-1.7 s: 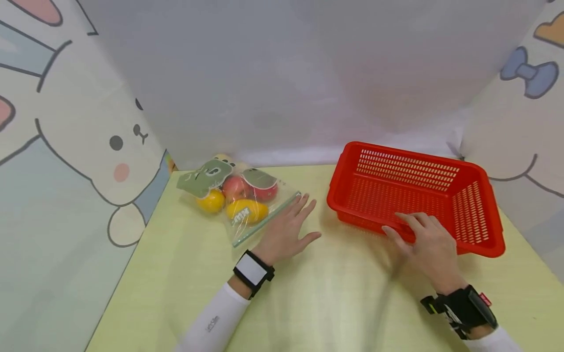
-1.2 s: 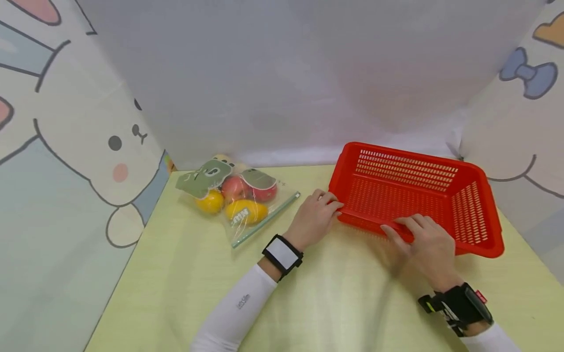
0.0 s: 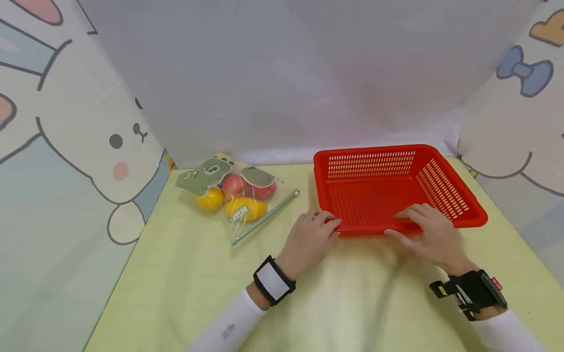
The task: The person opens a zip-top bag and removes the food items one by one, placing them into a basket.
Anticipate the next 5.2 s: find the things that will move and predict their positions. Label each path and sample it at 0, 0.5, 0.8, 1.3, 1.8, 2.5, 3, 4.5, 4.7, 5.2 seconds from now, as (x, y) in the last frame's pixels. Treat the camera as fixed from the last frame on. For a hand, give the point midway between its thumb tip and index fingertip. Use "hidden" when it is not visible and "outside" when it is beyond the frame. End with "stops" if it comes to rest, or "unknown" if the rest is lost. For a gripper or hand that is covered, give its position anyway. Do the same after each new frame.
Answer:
clear zip-top bag with green print: (237, 194) (237, 194) (237, 194) (237, 192) (235, 194) (234, 201) (248, 208) (255, 211) (259, 215) (246, 217)
red pomegranate: (264, 191) (264, 191) (264, 191) (264, 191) (262, 194) (263, 206) (277, 206) (279, 217) (282, 225) (287, 228)
yellow mango: (246, 209) (246, 209) (246, 209) (246, 209) (242, 209) (235, 220) (241, 230) (253, 236) (257, 247) (236, 247)
pinkish-red apple: (233, 186) (233, 186) (233, 186) (233, 186) (231, 188) (234, 202) (253, 207) hidden hidden hidden
round yellow citrus fruit: (210, 199) (210, 199) (210, 199) (210, 199) (208, 199) (209, 207) hidden hidden hidden (228, 230)
left hand: (342, 228) (269, 224) (254, 229) (251, 232) (247, 233) (217, 222) (216, 213) (261, 217) (270, 220) (310, 218)
right hand: (392, 227) (305, 247) (277, 236) (274, 221) (277, 215) (275, 222) (281, 214) (317, 215) (316, 215) (312, 219)

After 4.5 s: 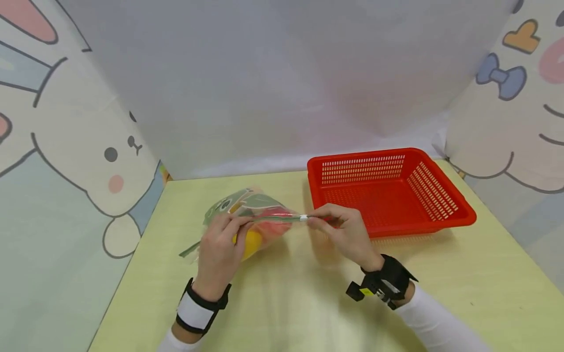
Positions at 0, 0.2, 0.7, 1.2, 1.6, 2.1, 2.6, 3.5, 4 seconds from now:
clear zip-top bag with green print: (251, 218) (255, 221) (242, 225) (242, 225) (248, 218) (255, 226) (257, 228) stops
red pomegranate: (275, 223) (278, 231) (283, 234) (288, 237) (284, 236) (283, 231) (284, 228) (289, 224) (290, 225)
yellow mango: (249, 242) (254, 254) (233, 255) (233, 255) (243, 255) (256, 255) (251, 254) (259, 253) (264, 256)
left hand: (257, 224) (266, 226) (305, 223) (299, 227) (285, 229) (260, 237) (239, 245) (231, 258) (262, 238)
right hand: (312, 220) (311, 220) (307, 224) (309, 224) (313, 221) (317, 216) (321, 210) (327, 202) (327, 203)

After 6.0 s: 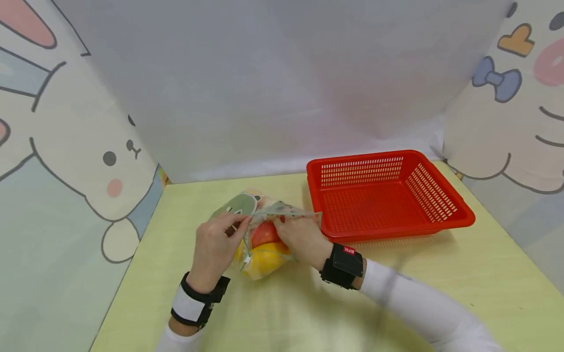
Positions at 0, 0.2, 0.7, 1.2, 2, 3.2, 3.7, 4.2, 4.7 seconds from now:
red pomegranate: (289, 235) (289, 236) (287, 238) (313, 199) (327, 188) (334, 190) stops
right hand: (285, 233) (284, 231) (282, 239) (313, 202) (329, 187) (295, 216) (273, 252) (273, 261) (270, 264)

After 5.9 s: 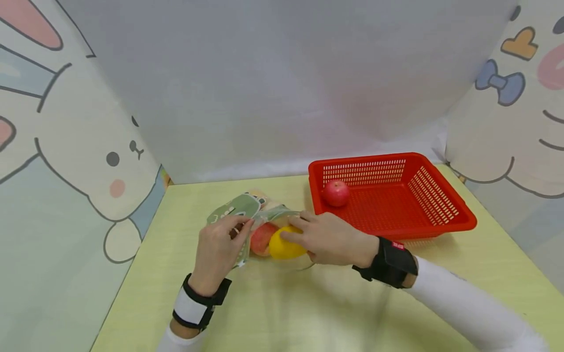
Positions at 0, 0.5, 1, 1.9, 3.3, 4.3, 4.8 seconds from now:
yellow mango: (288, 242) (332, 201) (363, 183) (369, 191) stops
right hand: (300, 245) (343, 205) (370, 185) (372, 189) (270, 247) (259, 240) (269, 242)

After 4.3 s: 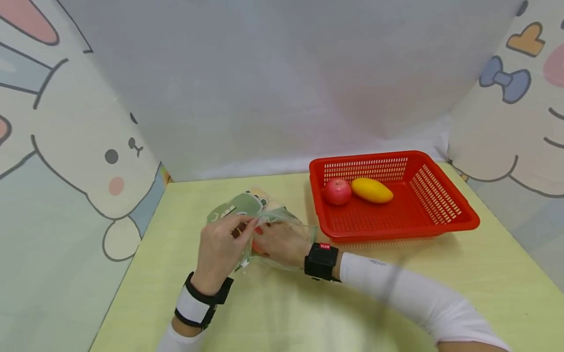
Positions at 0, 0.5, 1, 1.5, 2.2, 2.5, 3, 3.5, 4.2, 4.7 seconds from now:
pinkish-red apple: (260, 242) (267, 237) (295, 233) (352, 177) (396, 175) (397, 183) (396, 184) (400, 183) stops
right hand: (259, 239) (269, 241) (296, 237) (353, 182) (394, 174) (395, 183) (392, 177) (346, 189) (278, 237) (272, 223)

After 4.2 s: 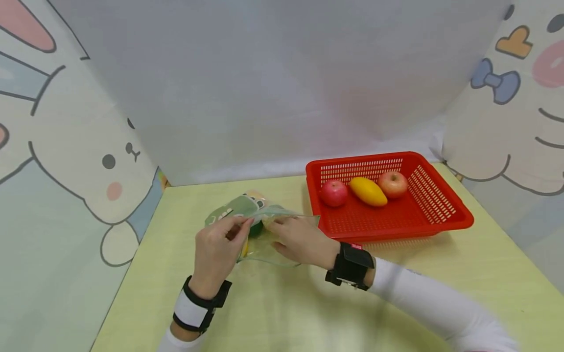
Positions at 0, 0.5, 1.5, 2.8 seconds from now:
right hand: (275, 239) (269, 225) (275, 229) unknown

